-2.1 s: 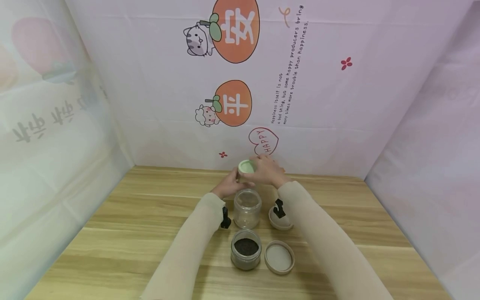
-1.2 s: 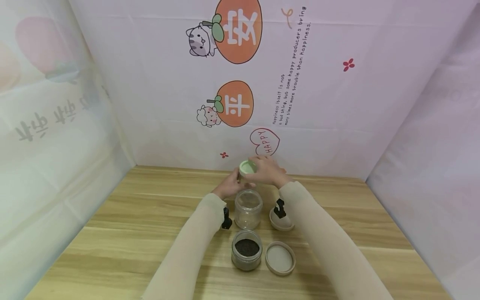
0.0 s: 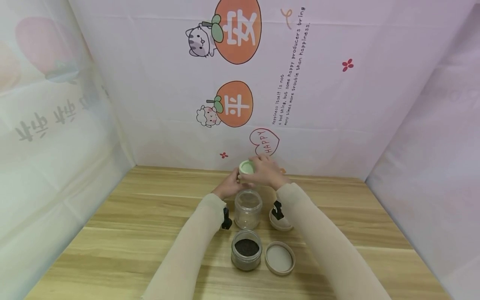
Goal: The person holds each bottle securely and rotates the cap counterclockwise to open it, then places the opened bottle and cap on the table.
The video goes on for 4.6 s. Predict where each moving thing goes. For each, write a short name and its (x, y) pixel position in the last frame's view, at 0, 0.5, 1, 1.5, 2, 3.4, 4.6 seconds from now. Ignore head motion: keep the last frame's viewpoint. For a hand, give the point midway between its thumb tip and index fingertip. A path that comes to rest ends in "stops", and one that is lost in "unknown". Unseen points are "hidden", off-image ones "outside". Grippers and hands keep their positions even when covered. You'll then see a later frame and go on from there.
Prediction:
light green jar lid: (249, 169) (249, 169) (249, 169) (249, 168) (249, 160) (273, 165) (282, 192)
right hand: (249, 168) (250, 167) (249, 168) (249, 166) (250, 162) (275, 164) (288, 189)

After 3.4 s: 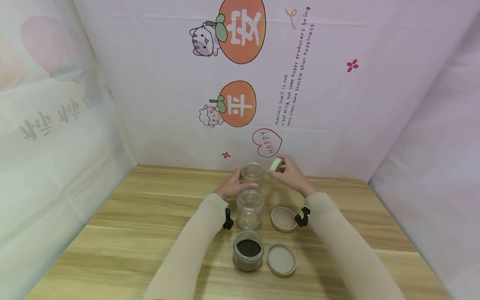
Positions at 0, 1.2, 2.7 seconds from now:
light green jar lid: (276, 166) (284, 192) (285, 196)
right hand: (277, 164) (291, 190) (294, 195)

